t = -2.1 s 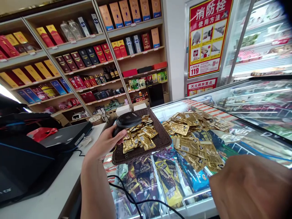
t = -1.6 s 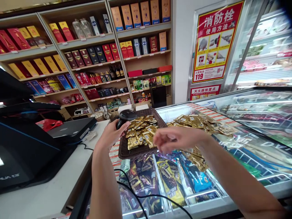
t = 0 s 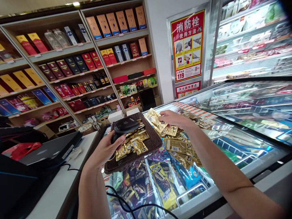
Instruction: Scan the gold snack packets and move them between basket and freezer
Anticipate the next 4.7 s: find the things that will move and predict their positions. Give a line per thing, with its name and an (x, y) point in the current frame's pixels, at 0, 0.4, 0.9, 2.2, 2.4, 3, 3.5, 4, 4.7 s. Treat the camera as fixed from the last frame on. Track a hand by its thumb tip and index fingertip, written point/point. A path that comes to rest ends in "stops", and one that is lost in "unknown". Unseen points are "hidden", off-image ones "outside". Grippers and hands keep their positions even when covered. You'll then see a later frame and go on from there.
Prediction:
black handheld barcode scanner: (125, 127) (126, 126) (128, 127) (113, 129) (112, 129) (120, 126) (130, 126) (130, 127) (134, 128)
gold snack packet: (139, 147) (139, 147) (139, 147) (138, 146) (136, 144) (156, 117) (159, 116) stops
left hand: (126, 136)/(123, 141) (128, 136)/(124, 141) (129, 137)/(125, 142) (115, 138)/(115, 140) (114, 138)/(115, 140) (123, 135)/(120, 139) (131, 136)/(127, 140) (132, 137)/(127, 141) (135, 139)/(132, 141)
right hand: (159, 121)/(158, 122) (158, 121)/(158, 122) (159, 121)/(159, 122) (134, 150)/(141, 145) (135, 153)/(140, 143) (157, 122)/(157, 120) (161, 122)/(158, 118) stops

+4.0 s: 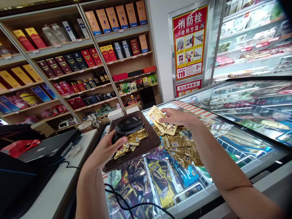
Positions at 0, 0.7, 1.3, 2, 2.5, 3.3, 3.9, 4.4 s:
black handheld barcode scanner: (128, 126) (132, 128) (105, 126) (103, 128) (110, 127) (129, 127) (130, 128) (132, 128)
gold snack packet: hidden hidden hidden hidden (128, 135) (157, 118) stops
left hand: (129, 137)/(125, 140) (132, 139)/(130, 140) (108, 134)/(106, 138) (106, 137)/(107, 140) (114, 136)/(112, 139) (130, 138)/(128, 140) (131, 139)/(128, 142) (132, 141)/(129, 142)
right hand: (159, 123)/(157, 119) (160, 122)/(158, 118) (169, 127)/(169, 123) (134, 142)/(131, 143) (130, 140)/(129, 140) (155, 113)/(157, 116) stops

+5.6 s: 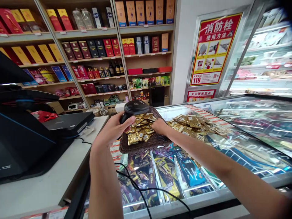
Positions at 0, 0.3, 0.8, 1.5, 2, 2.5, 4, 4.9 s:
black handheld barcode scanner: (135, 109) (138, 109) (147, 109) (148, 109) (149, 110) (135, 111) (140, 110) (154, 112)
gold snack packet: (151, 125) (158, 122) (162, 112) (169, 106) (181, 117) hidden hidden hidden
gold snack packet: hidden hidden hidden hidden hidden hidden (146, 128) (173, 114)
left hand: (137, 117)/(133, 122) (140, 117)/(136, 121) (150, 118)/(144, 122) (152, 119)/(144, 122) (152, 120)/(144, 123) (139, 119)/(133, 123) (143, 118)/(137, 121) (156, 122)/(149, 125)
right hand: (156, 127)/(155, 129) (164, 120)/(161, 121) (170, 116)/(171, 114) (175, 114)/(180, 111) (191, 118)/(184, 112) unknown

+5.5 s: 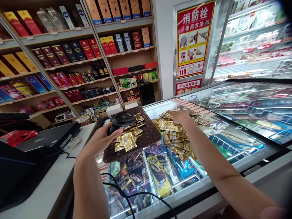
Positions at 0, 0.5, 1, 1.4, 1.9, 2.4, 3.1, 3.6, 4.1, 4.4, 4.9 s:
black handheld barcode scanner: (122, 120) (114, 121) (117, 119) (128, 119) (132, 119) (131, 120) (136, 121) (108, 120) (103, 122) (105, 120) (118, 121)
gold snack packet: (129, 142) (122, 144) (139, 127) (158, 109) (158, 110) (157, 111) (162, 111) hidden hidden hidden hidden
gold snack packet: hidden hidden hidden hidden hidden hidden hidden hidden hidden (128, 139) (151, 118)
left hand: (124, 130)/(120, 133) (116, 130)/(115, 132) (119, 129)/(117, 132) (129, 128)/(125, 132) (132, 129)/(129, 131) (132, 131)/(128, 134) (136, 131)/(131, 135) (112, 128)/(108, 132) (105, 129)/(105, 133) (109, 129)/(108, 132) (121, 128)/(117, 134)

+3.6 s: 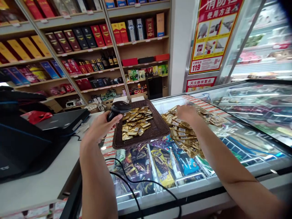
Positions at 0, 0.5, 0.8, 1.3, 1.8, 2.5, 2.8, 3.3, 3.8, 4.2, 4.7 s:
black handheld barcode scanner: (120, 108) (115, 108) (118, 107) (131, 110) (144, 111) (145, 112) (134, 110) (99, 109) (104, 108) (121, 106) (140, 111)
gold snack packet: hidden hidden (136, 130) (161, 111) (169, 111) (178, 112) (183, 116) hidden hidden hidden hidden
gold snack packet: hidden hidden hidden hidden hidden hidden hidden hidden hidden (146, 110) (168, 112)
left hand: (123, 116)/(119, 120) (118, 116)/(116, 121) (122, 116)/(119, 119) (134, 116)/(128, 122) (145, 121)/(141, 123) (145, 123)/(140, 124) (135, 119)/(130, 122) (104, 115)/(103, 120) (108, 114)/(107, 120) (123, 115)/(121, 119) (141, 120)/(136, 124)
right hand: (175, 115)/(176, 112) (133, 130)/(130, 133) (136, 129)/(137, 132) (164, 104)/(164, 104) (171, 103)/(171, 104) (178, 105)/(177, 106) (188, 110)/(185, 110) (136, 121)/(138, 119) unknown

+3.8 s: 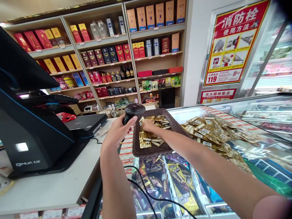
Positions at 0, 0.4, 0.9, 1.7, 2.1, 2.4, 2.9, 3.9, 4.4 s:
black handheld barcode scanner: (134, 111) (150, 110) (169, 116) (169, 116) (157, 113) (150, 113) (139, 111) (173, 113) (178, 116)
gold snack packet: hidden (169, 117) (197, 120) (201, 119) (213, 124) hidden hidden hidden hidden
gold snack packet: hidden hidden hidden hidden hidden hidden (148, 125) (209, 111) (205, 113)
left hand: (139, 117)/(134, 123) (154, 118)/(148, 123) (172, 125)/(163, 129) (172, 126)/(162, 130) (160, 123)/(151, 127) unknown

